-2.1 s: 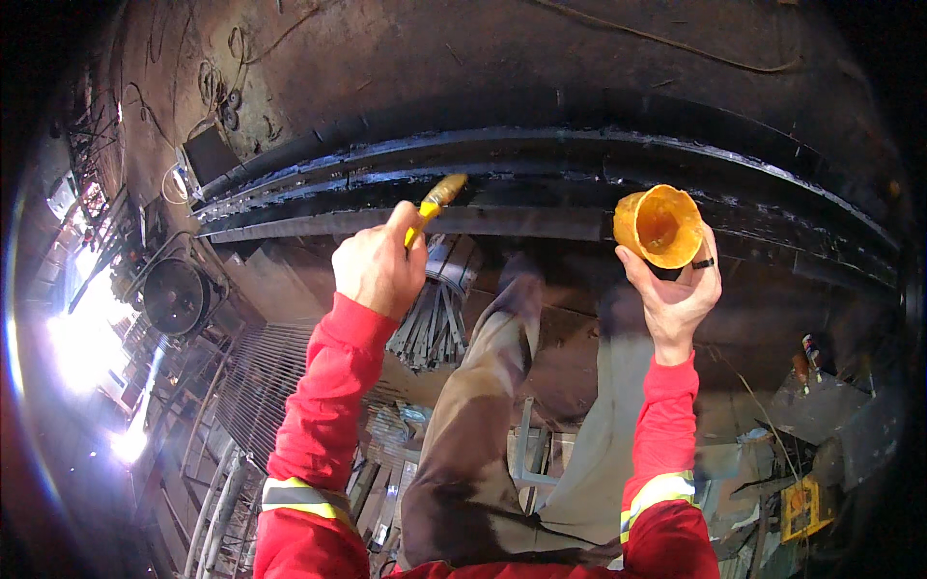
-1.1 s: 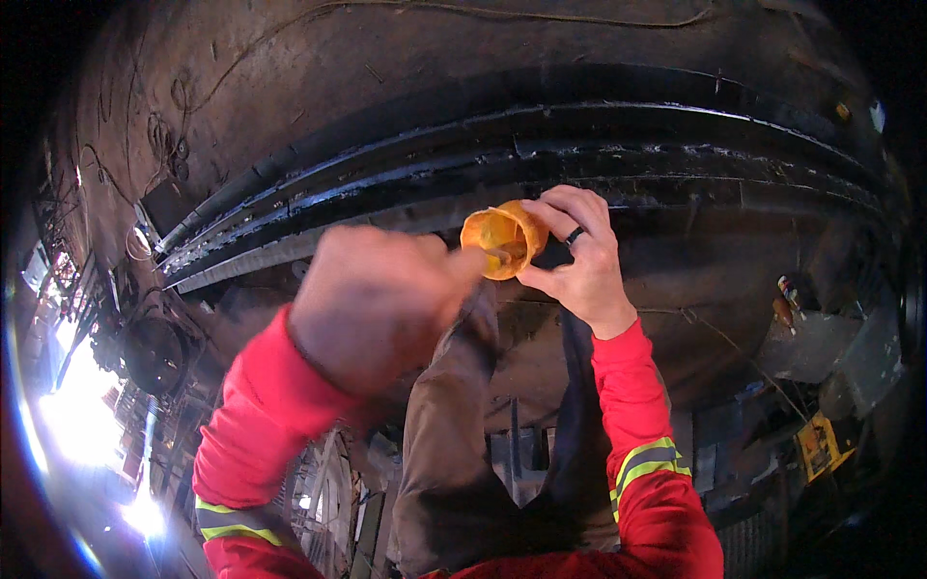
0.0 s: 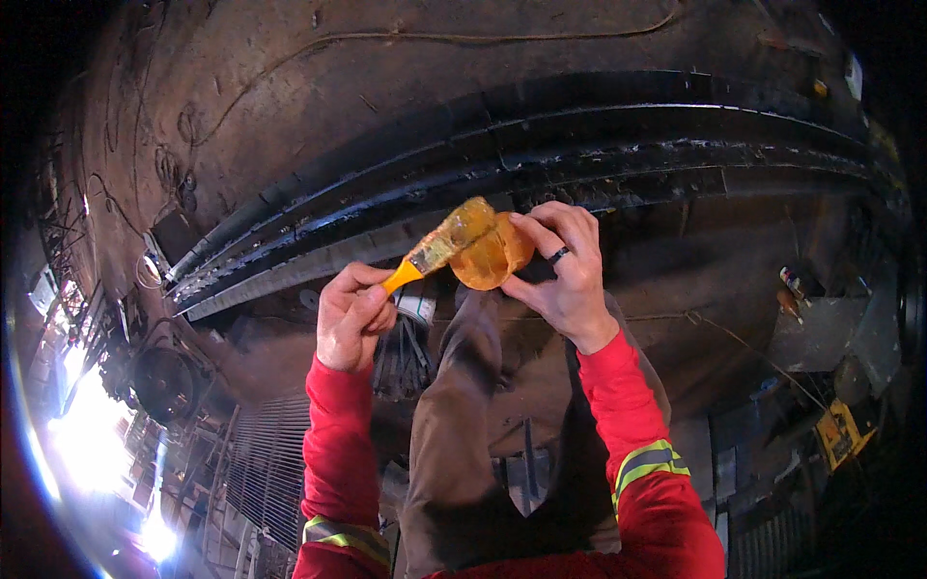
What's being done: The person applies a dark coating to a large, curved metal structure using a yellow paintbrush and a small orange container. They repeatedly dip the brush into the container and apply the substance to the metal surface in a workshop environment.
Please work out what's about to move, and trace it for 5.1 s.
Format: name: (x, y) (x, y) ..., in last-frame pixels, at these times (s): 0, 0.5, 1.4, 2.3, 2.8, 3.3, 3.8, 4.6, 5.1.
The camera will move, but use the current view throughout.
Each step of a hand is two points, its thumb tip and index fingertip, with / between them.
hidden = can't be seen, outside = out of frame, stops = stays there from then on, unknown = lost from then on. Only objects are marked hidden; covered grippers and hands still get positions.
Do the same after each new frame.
yellow paintbrush: (419, 262) (244, 252) (380, 232) (387, 214) (363, 230) (420, 220) (378, 241) (410, 246) (449, 220)
small orange container: (491, 252) (505, 252) (557, 225) (572, 217) (576, 217) (571, 217) (579, 211) stops
left hand: (374, 289)/(386, 279) (231, 303)/(237, 281) (369, 255)/(361, 241) (374, 227)/(367, 216) (335, 235)/(336, 248) (399, 225)/(399, 242) (351, 254)/(352, 273) (405, 272)/(395, 268) (443, 255)/(433, 244)
right hand: (510, 274)/(513, 220) (514, 273)/(520, 218) (546, 253)/(566, 198) (556, 246)/(581, 190) (561, 246)/(585, 189) (558, 245)/(580, 190) (558, 238)/(588, 189) (555, 242)/(583, 190) (555, 236)/(582, 183)

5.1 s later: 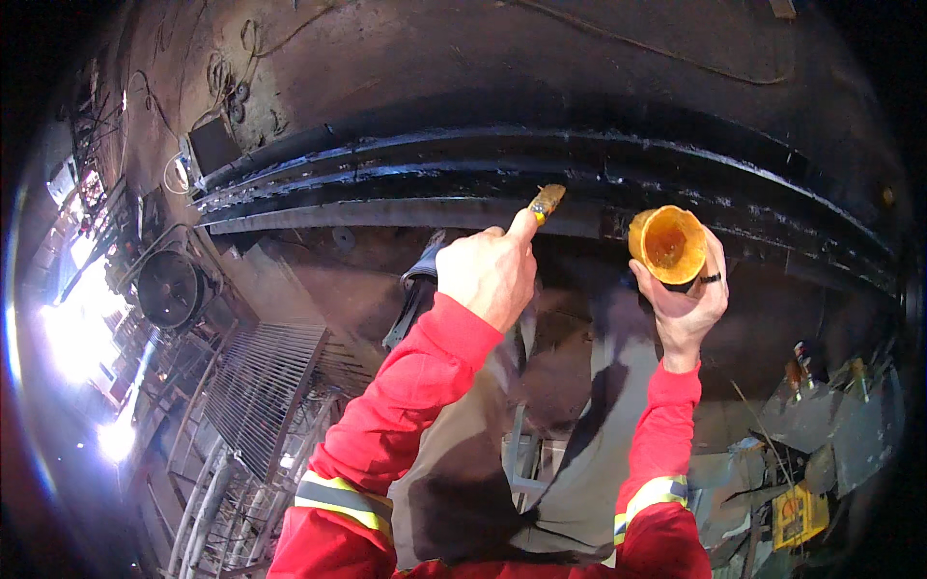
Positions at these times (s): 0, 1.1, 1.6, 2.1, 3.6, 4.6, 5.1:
yellow paintbrush: (539, 213) (336, 222) (357, 226) (536, 184) (549, 187) (550, 191) (516, 202)
small orange container: (668, 246) (584, 274) (599, 288) (715, 334) (744, 352) (764, 337) (770, 340)
left hand: (523, 246)/(516, 233) (329, 240)/(322, 232) (355, 249)/(343, 244) (528, 197)/(520, 183) (538, 202)/(528, 188) (536, 209)/(527, 192) (501, 211)/(493, 220)
right hand: (638, 263)/(682, 224) (544, 296)/(592, 244) (561, 315)/(610, 264) (674, 349)/(730, 320) (717, 367)/(763, 338) (739, 359)/(780, 321) (745, 365)/(786, 322)

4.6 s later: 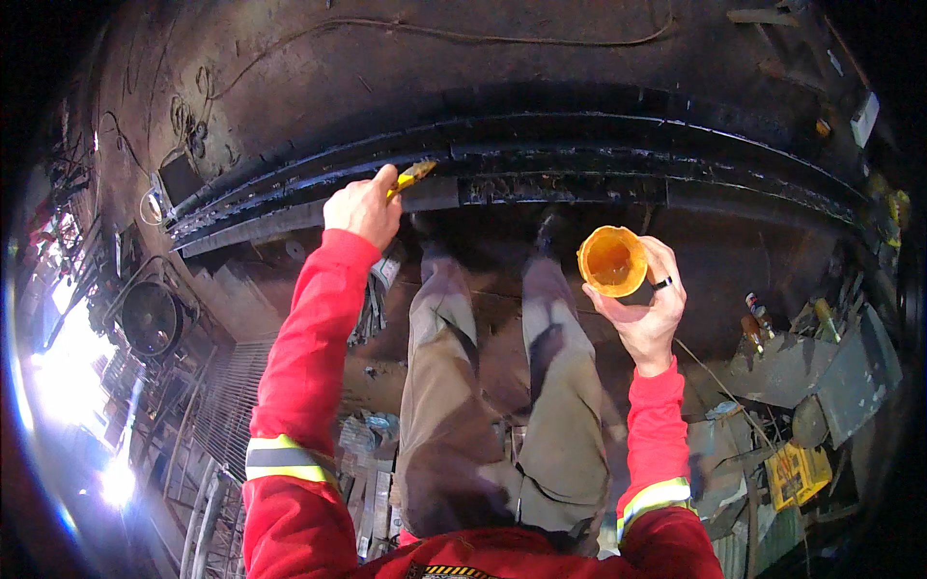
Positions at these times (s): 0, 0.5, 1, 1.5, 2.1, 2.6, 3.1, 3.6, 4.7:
yellow paintbrush: (406, 179) (395, 194) (415, 195) (399, 208) (486, 239) (477, 244) (425, 240) (386, 228) (334, 226)
small orange container: (614, 262) (623, 264) (596, 275) (533, 281) (520, 205) (500, 210) (493, 210) (476, 212) (489, 200)
left hand: (396, 195)/(388, 184) (382, 203)/(379, 211) (402, 217)/(396, 209) (395, 233)/(386, 227) (459, 270)/(473, 248) (456, 266)/(454, 264) (395, 264)/(399, 258) (363, 260)/(381, 250) (344, 248)/(341, 235)
right hand: (595, 288)/(625, 243) (604, 293)/(634, 243) (579, 297)/(607, 254) (517, 303)/(541, 267) (541, 220)/(530, 183) (521, 211)/(503, 198) (509, 228)/(506, 197) (490, 239)/(491, 198) (495, 230)/(495, 192)

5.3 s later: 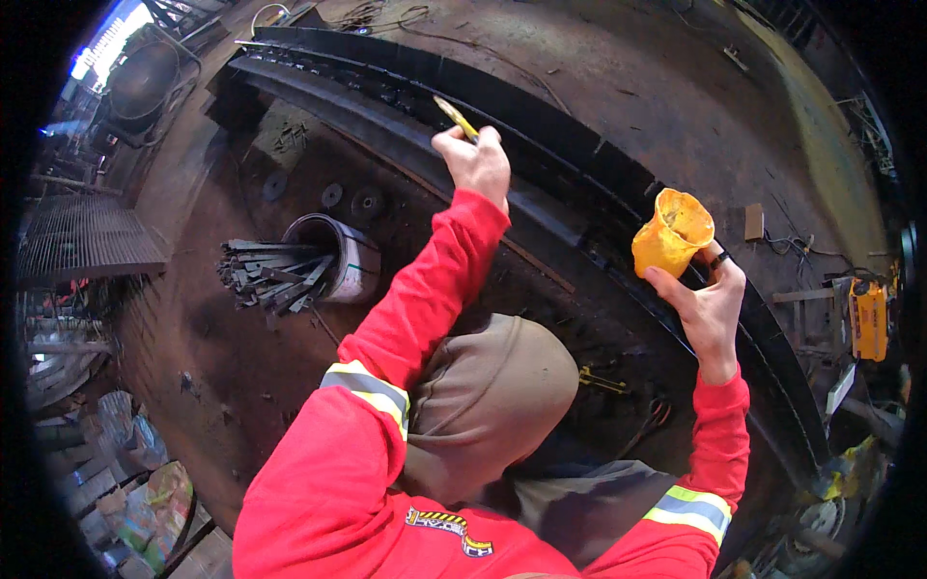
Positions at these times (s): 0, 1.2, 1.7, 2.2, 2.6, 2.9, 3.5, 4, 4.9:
yellow paintbrush: (465, 126) (436, 123) (428, 147) (406, 109) (421, 65) (449, 79) (392, 102) (391, 83) (391, 102)
left hand: (484, 135)/(458, 128) (422, 160)/(423, 141) (424, 173)/(414, 161) (384, 134)/(388, 122) (398, 44)/(399, 43) (431, 54)/(427, 59) (366, 126)/(367, 111) (374, 108)/(373, 95) (382, 139)/(379, 130)

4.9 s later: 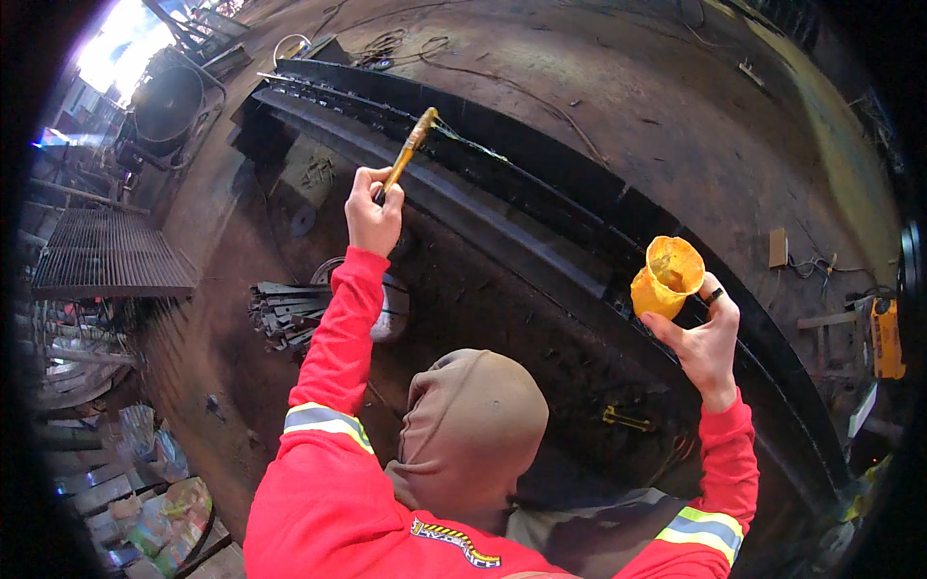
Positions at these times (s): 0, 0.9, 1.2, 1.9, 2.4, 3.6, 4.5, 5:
yellow paintbrush: (407, 152) (394, 148) (422, 150) (435, 182) (403, 136) (451, 176) (496, 232) (521, 234)
left hand: (399, 188)/(396, 179) (389, 173)/(380, 163) (407, 182)/(399, 171) (419, 216)/(415, 209) (382, 151)/(379, 142) (429, 193)/(430, 177) (473, 265)/(476, 256) (501, 267)/(501, 261)

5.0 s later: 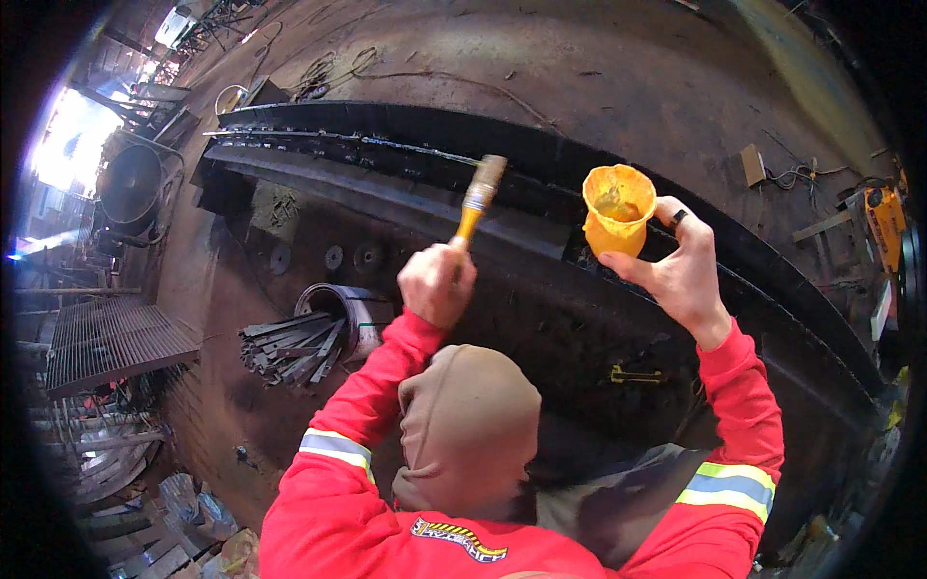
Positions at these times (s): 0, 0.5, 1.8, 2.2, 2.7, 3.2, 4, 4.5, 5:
yellow paintbrush: (471, 214) (472, 203) (496, 237) (504, 232) (469, 206) (498, 244) (588, 253) (545, 234) (483, 206)
small orange container: (617, 213) (635, 199) (671, 177) (670, 178) (662, 182) (654, 189) (606, 242) (594, 230) (589, 229)
left hand: (461, 252)/(457, 246) (454, 240)/(452, 230) (474, 267)/(471, 262) (483, 262)/(476, 256) (453, 241)/(442, 232) (479, 275)/(469, 264) (526, 268)/(555, 250) (496, 224)/(500, 230) (425, 220)/(436, 234)
right hand: (607, 260)/(628, 208) (619, 249)/(645, 194) (653, 226)/(684, 174) (652, 225)/(681, 175) (645, 226)/(672, 179) (640, 238)/(667, 183) (618, 262)/(628, 208) (607, 260)/(618, 207) (597, 262)/(615, 210)

